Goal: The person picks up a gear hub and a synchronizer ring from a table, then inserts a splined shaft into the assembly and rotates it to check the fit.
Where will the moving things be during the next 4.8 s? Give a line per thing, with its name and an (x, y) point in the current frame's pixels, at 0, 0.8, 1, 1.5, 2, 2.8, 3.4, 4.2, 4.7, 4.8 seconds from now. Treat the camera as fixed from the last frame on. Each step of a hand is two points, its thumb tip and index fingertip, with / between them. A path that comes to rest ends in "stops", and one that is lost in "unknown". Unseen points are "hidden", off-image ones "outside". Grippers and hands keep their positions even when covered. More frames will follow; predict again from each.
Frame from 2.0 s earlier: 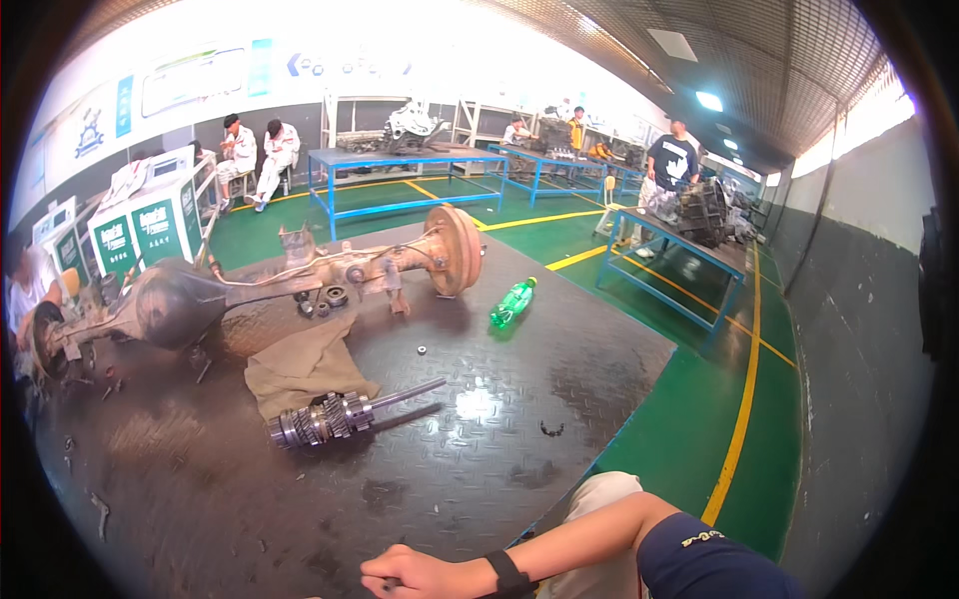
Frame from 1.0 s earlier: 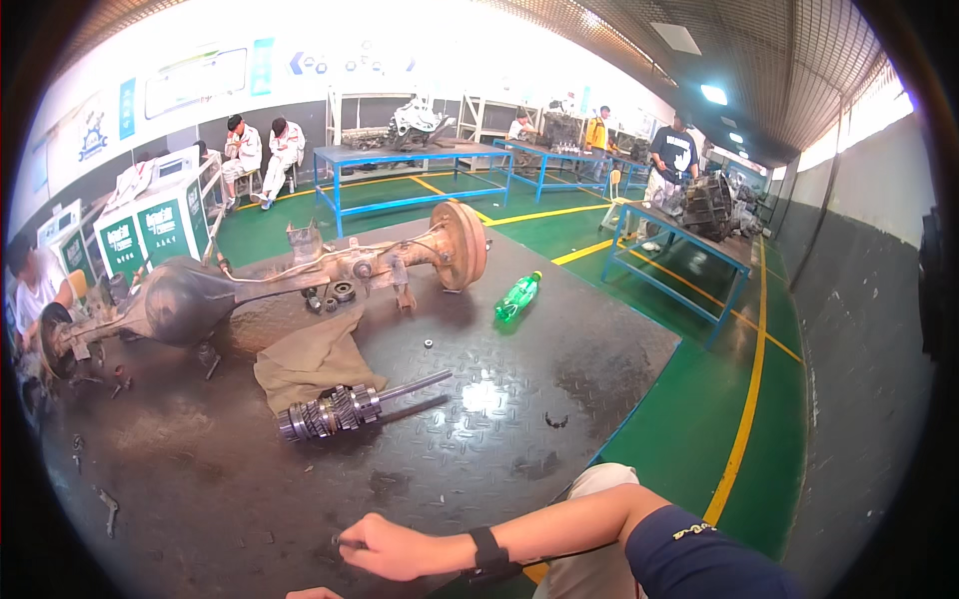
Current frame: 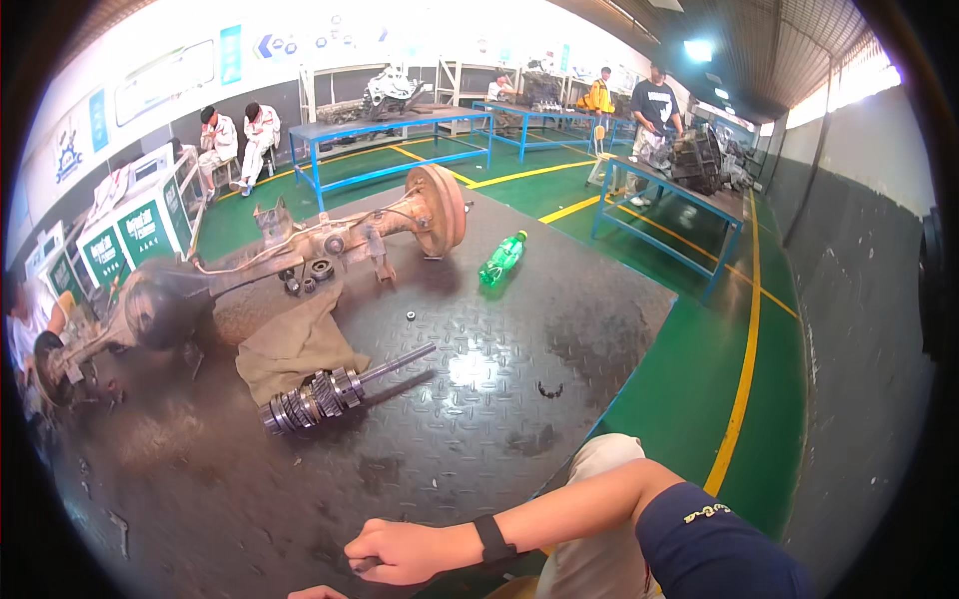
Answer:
splined steel shaft with gear hub: (367, 565) (390, 514) (416, 523) (347, 538) (400, 510) (408, 524) (411, 533) (415, 511) (426, 498) (428, 498)
left hand: outside outside outside outside outside outside (378, 597)/outside stops
right hand: (363, 572)/(382, 564) (355, 506)/(376, 518) (386, 519)/(413, 524) (340, 545)/(357, 542) (365, 499)/(395, 509) (380, 529)/(408, 528) (398, 525)/(425, 530) (398, 469)/(431, 480) (407, 456)/(442, 471) (407, 461)/(441, 475)

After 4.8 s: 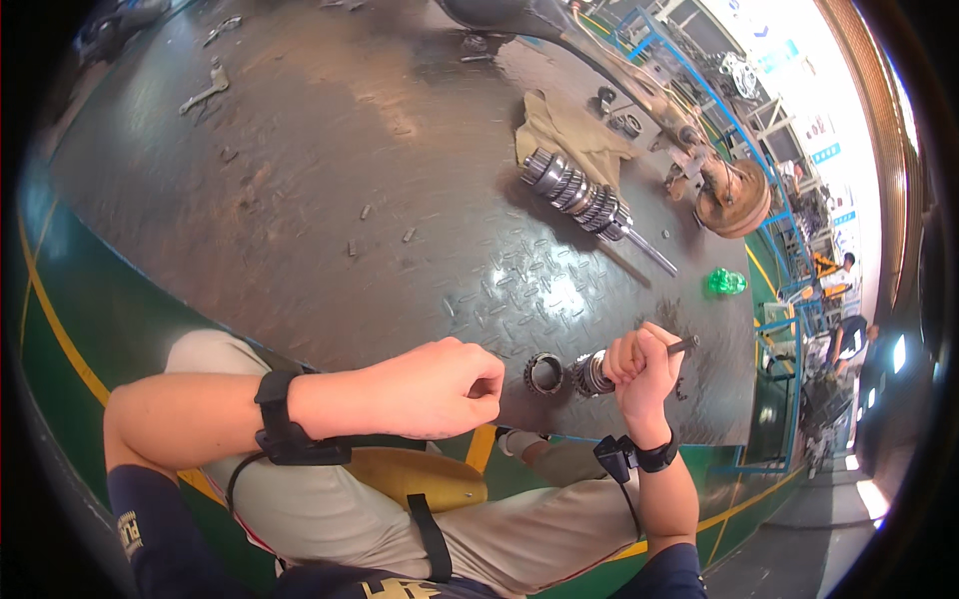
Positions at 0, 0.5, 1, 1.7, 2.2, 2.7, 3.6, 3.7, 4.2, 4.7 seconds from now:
left hand: (494, 402)/(482, 409) (494, 405)/(524, 356) (500, 418)/(523, 337) (515, 405)/(510, 332) (516, 380)/(513, 335) (508, 363)/(514, 343) (511, 364)/(525, 340) (511, 365)/(526, 341) (507, 360)/(522, 339) (501, 365)/(522, 340)
right hand: (647, 329)/(648, 364) (621, 338)/(626, 375) (641, 348)/(638, 385) (651, 339)/(647, 373) (652, 332)/(649, 366) (653, 334)/(648, 367) (667, 343)/(657, 375) (664, 341)/(655, 373) (655, 339)/(647, 371) (652, 338)/(644, 370)

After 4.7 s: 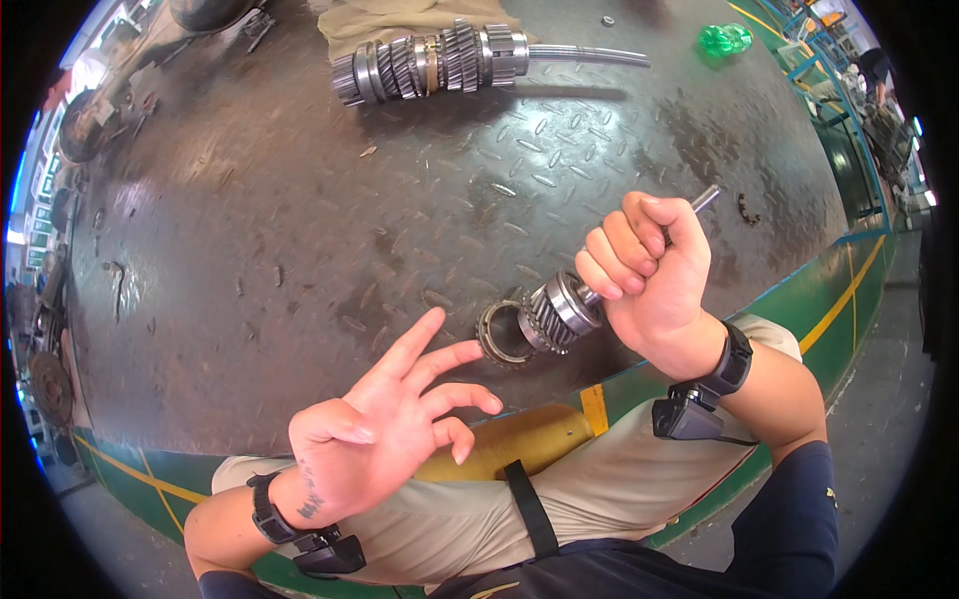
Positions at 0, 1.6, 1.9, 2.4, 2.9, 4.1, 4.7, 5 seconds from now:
splined steel shaft with gear hub: (595, 291) (571, 334) (535, 339) (507, 350) (497, 356) (529, 327) (506, 320) (500, 321)
left hand: (362, 433)/(449, 314) (476, 496)/(532, 436) (471, 506)/(532, 465) (467, 526)/(516, 507) (454, 512)/(496, 499) (426, 512)/(468, 487) (406, 501)/(445, 470) (384, 476)/(427, 452)
right hand: (649, 193)/(663, 249) (672, 266)/(681, 327) (619, 278)/(641, 332) (569, 288)/(606, 333) (525, 313)/(576, 335) (524, 358)/(510, 310) (515, 360)/(503, 308) (520, 365)/(502, 304)

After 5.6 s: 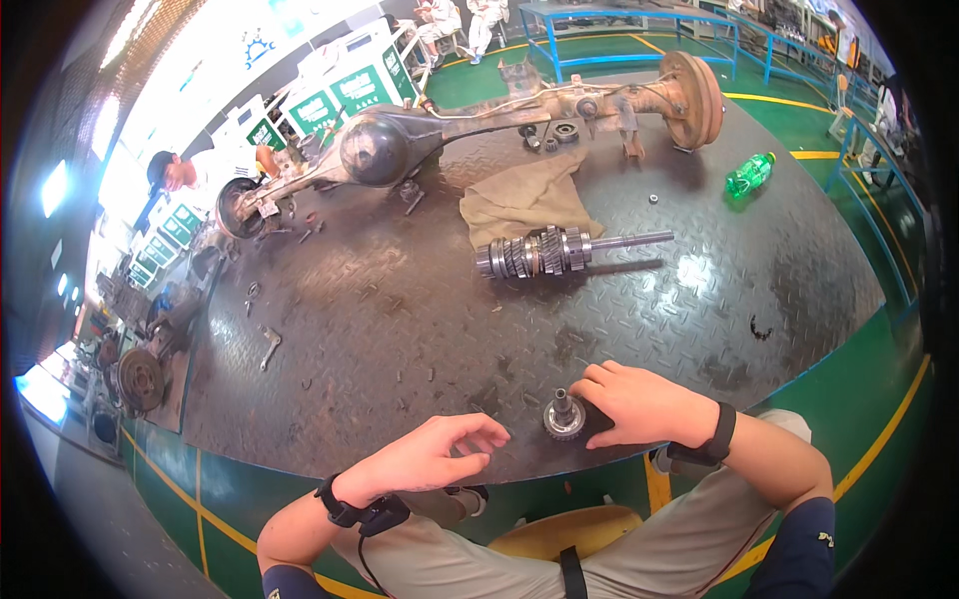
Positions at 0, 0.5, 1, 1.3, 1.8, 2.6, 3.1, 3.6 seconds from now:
left hand: (487, 461)/(505, 443) (478, 453)/(500, 433) (352, 479)/(337, 435) (366, 569)/(338, 542) outside/(411, 580) (430, 591)/(416, 576) (433, 558)/(426, 549) outside
right hand: (597, 439)/(581, 393) (588, 437)/(582, 397) (585, 435)/(576, 397) (581, 440)/(568, 396) (581, 439)/(573, 383) (582, 426)/(568, 373) (601, 421)/(585, 365) (616, 434)/(611, 376)

